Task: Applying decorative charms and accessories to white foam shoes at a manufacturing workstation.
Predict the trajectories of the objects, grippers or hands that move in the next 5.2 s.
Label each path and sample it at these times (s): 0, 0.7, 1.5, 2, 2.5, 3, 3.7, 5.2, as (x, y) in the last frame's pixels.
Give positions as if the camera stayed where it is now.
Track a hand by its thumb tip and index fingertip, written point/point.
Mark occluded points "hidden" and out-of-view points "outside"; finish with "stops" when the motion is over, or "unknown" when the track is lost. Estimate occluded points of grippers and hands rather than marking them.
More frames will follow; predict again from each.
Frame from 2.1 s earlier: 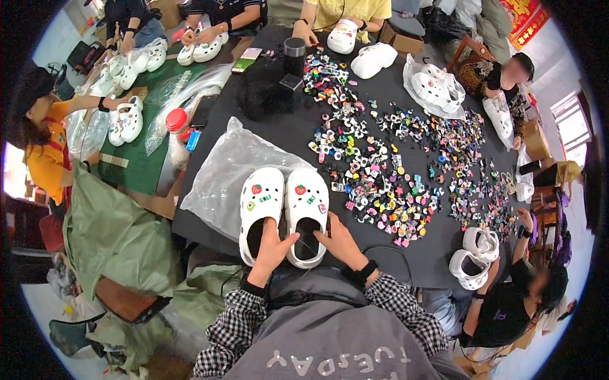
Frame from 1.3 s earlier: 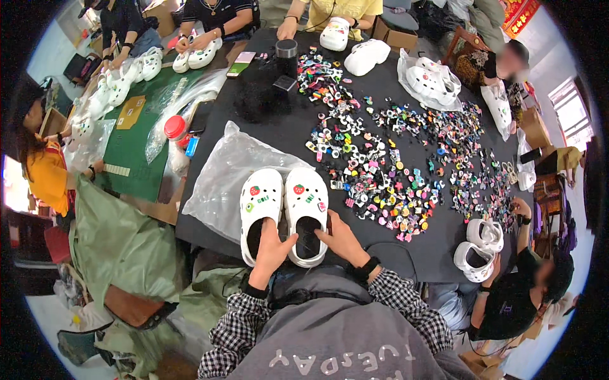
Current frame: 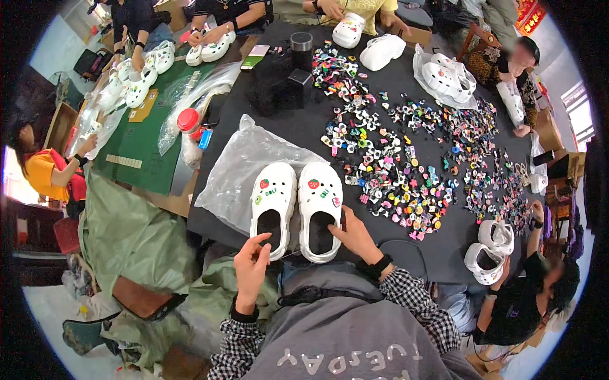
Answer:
left hand: (267, 246)/(268, 236) (278, 247)/(274, 229) (287, 212)/(285, 215) (294, 216)/(291, 214) (308, 221)/(292, 206) (307, 222)/(294, 210) (307, 222)/(295, 211) (296, 220)/(283, 207)

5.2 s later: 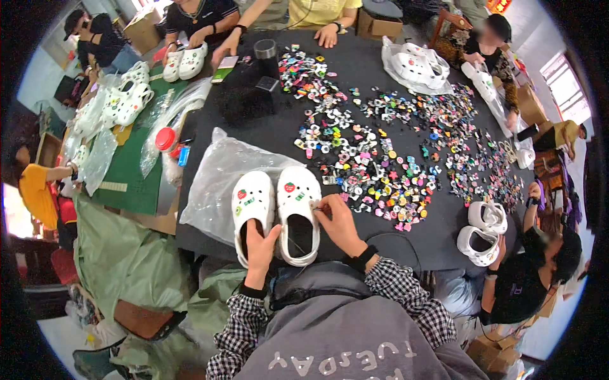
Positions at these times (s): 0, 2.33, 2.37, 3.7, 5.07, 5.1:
green avocado charm: (238, 210) hidden hidden (338, 137) (414, 187) (418, 189)
left hand: (278, 225)/(264, 214) (251, 228)/(256, 216) (252, 228)/(256, 216) (262, 227)/(264, 229) (255, 226)/(256, 220) (255, 226)/(255, 220)
right hand: (318, 213)/(322, 205) (241, 221)/(238, 214) (241, 220)/(238, 212) (344, 145)/(336, 140) (405, 188)/(403, 178) (410, 190)/(408, 181)

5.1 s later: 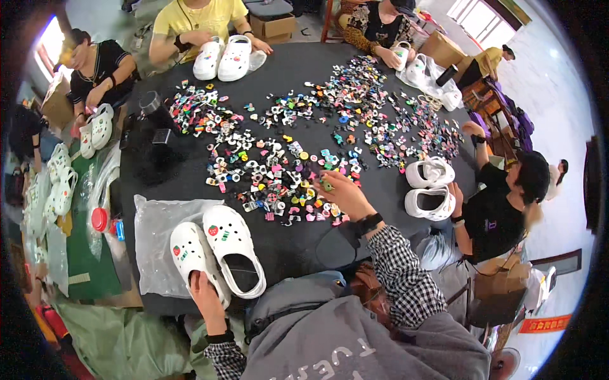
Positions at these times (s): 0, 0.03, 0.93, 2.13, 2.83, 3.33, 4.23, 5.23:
green avocado charm: (327, 186) (332, 186) hidden hidden hidden (341, 174) hidden hidden
right hand: (326, 184)/(321, 175) (333, 185)/(328, 176) (419, 203)/(414, 201) (335, 174)/(338, 170) (343, 171)/(340, 167) (345, 175)/(341, 169) (338, 174)/(335, 170) (291, 177)/(291, 175)

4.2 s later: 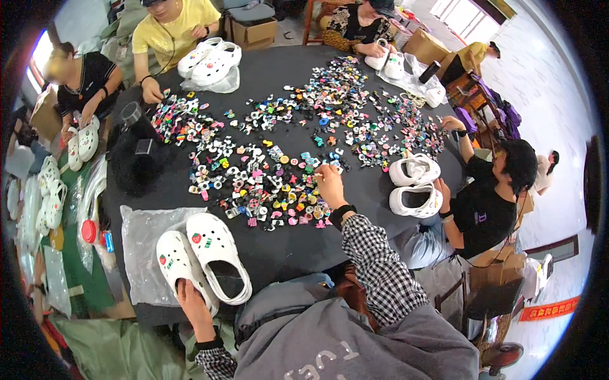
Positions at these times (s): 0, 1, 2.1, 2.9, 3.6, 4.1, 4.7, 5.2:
left hand: (187, 283)/(184, 276) (190, 282)/(189, 275) (194, 280)/(194, 273) (203, 296)/(194, 286) (216, 297)/(210, 286) (235, 290)/(226, 275) (218, 264)/(218, 252) (215, 258)/(219, 250)
right hand: (320, 176)/(318, 172) (273, 181)/(272, 179) (268, 198)/(268, 190) (271, 195)/(270, 191) (285, 181)/(283, 175) (284, 178)/(282, 175) (286, 184)/(282, 175) (285, 183)/(284, 177)

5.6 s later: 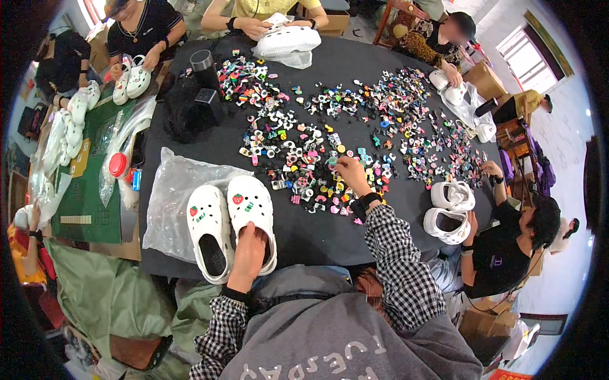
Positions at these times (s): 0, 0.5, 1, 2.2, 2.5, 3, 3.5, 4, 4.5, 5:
round teal shoe charm: (332, 161) (336, 160) (338, 170) (326, 175) hidden hidden hidden (315, 205) (298, 218) (283, 217)
right hand: (337, 166)/(338, 164) (339, 165)/(338, 164) (344, 173)/(341, 171) (342, 167)/(340, 165) (330, 173)/(330, 169) (317, 184)/(315, 180) (315, 201)/(316, 196) (316, 206)/(317, 202) (299, 219)/(302, 214) (286, 218)/(285, 215)

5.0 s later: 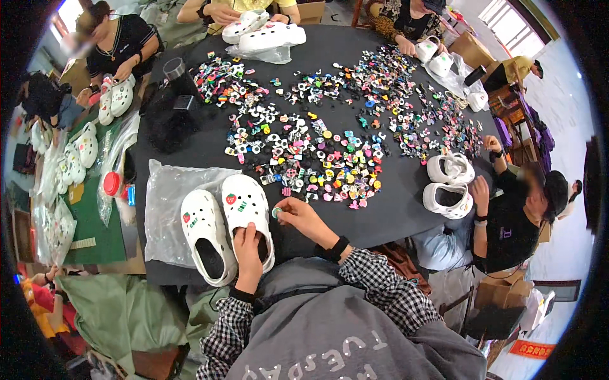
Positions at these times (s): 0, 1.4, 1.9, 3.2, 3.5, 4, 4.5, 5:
round teal shoe charm: (276, 213) (264, 208) hidden hidden hidden hidden hidden hidden
right hand: (278, 214)/(278, 210) (269, 205)/(270, 201) (325, 154)/(325, 149) (301, 142)/(294, 140) (297, 143)/(296, 144) (287, 159)/(285, 157) (293, 152)/(290, 150) (284, 158)/(282, 153)

